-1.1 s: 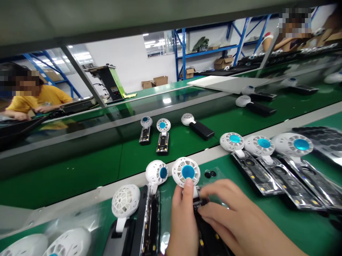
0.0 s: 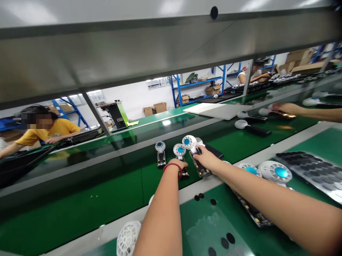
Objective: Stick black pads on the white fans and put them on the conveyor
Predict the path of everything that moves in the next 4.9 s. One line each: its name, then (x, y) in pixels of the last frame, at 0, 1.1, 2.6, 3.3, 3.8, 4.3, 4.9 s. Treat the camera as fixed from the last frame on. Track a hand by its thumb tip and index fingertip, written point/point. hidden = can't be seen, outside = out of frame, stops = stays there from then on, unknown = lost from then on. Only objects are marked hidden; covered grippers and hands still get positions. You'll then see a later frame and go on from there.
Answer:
white handheld fan with black handle: (197, 155) (257, 133) stops
white handheld fan with black handle: (181, 159) (202, 220) (202, 217) (200, 217) (191, 199) (184, 186) (172, 153)
white handheld fan with black handle: (161, 154) (161, 154) (161, 154) (161, 154) (161, 154) (204, 138) (200, 141)
left hand: (183, 158)/(181, 158) (188, 206)/(188, 202) (194, 210)/(193, 202) (193, 213)/(194, 204) unknown
right hand: (193, 152)/(194, 149) (230, 238)/(235, 247) (212, 217)/(211, 222) (209, 218)/(209, 222) (218, 190)/(205, 180) (208, 148)/(206, 145) (207, 146)/(204, 151)

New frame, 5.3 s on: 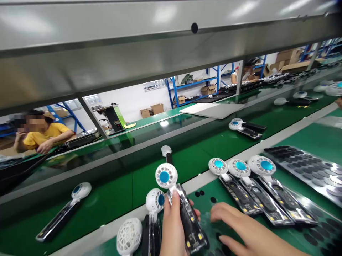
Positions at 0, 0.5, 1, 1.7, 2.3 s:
white handheld fan with black handle: (181, 206) (193, 221) (193, 217) (192, 217) (189, 220)
left hand: (176, 189)/(184, 195) (181, 208)/(182, 204) (183, 212)/(183, 205) (181, 211)/(183, 206) (187, 211)/(175, 200)
right hand: (227, 239)/(210, 227) (227, 241)/(227, 244) (201, 220)/(201, 224) (201, 223)/(198, 226) (207, 222)/(199, 211)

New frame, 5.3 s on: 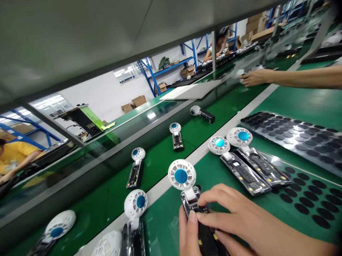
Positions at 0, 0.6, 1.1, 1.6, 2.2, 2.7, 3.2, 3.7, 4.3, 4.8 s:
white handheld fan with black handle: (193, 206) (158, 147) (161, 138) stops
white handheld fan with black handle: (136, 168) (136, 168) (148, 155) (137, 153) (138, 236) (149, 228) (140, 235) (143, 235) (140, 241) (129, 251)
left hand: (189, 205)/(188, 198) (163, 148)/(162, 149) (154, 150)/(151, 149) (151, 158)/(155, 162) (165, 227)/(160, 222) (178, 234)/(156, 219) (183, 240)/(160, 218) (185, 242)/(161, 216) (182, 242)/(161, 218) (177, 241)/(160, 215)
right hand: (221, 228)/(199, 230) (196, 250)/(196, 250) unknown

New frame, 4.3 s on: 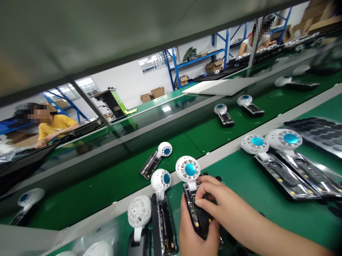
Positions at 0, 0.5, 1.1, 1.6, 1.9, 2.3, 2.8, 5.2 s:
white handheld fan with black handle: (194, 198) (200, 196) (197, 129) (286, 88) stops
white handheld fan with black handle: (156, 160) (156, 160) (171, 145) (186, 195) (190, 196) (198, 198) (200, 198) (210, 119)
white handheld fan with black handle: (275, 166) (275, 166) (275, 166) (275, 166) (275, 166) (275, 166) (275, 166) (260, 161)
left hand: (207, 218)/(183, 196) (206, 215)/(187, 192) (171, 149)/(169, 149) (177, 195)/(196, 202) unknown
right hand: (201, 200)/(200, 206) (202, 197)/(194, 177) (207, 156)/(201, 150) (240, 234)/(228, 235) (235, 239)/(239, 245) (201, 192)/(206, 200) (203, 193)/(204, 201) unknown

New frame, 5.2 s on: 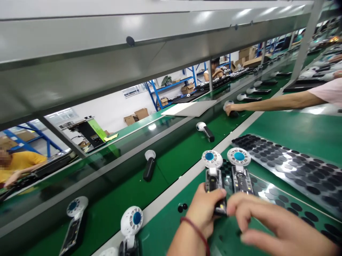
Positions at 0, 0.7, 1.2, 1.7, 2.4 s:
white handheld fan with black handle: (215, 183) (197, 212) (197, 212) (200, 209) (155, 168)
white handheld fan with black handle: (74, 224) (74, 224) (74, 224) (74, 224) (112, 189)
left hand: (224, 189)/(221, 187) (218, 237)/(188, 214) (214, 234)/(188, 215) (181, 217)/(177, 203) (123, 189)/(125, 190)

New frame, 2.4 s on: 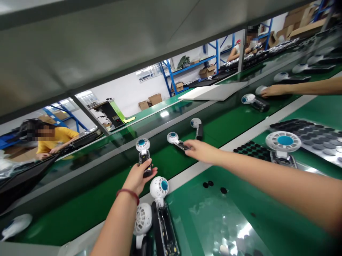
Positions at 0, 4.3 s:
white handheld fan with black handle: (181, 144) (234, 115)
white handheld fan with black handle: (144, 157) (187, 137)
right hand: (187, 155)/(185, 151) (273, 198)/(275, 203)

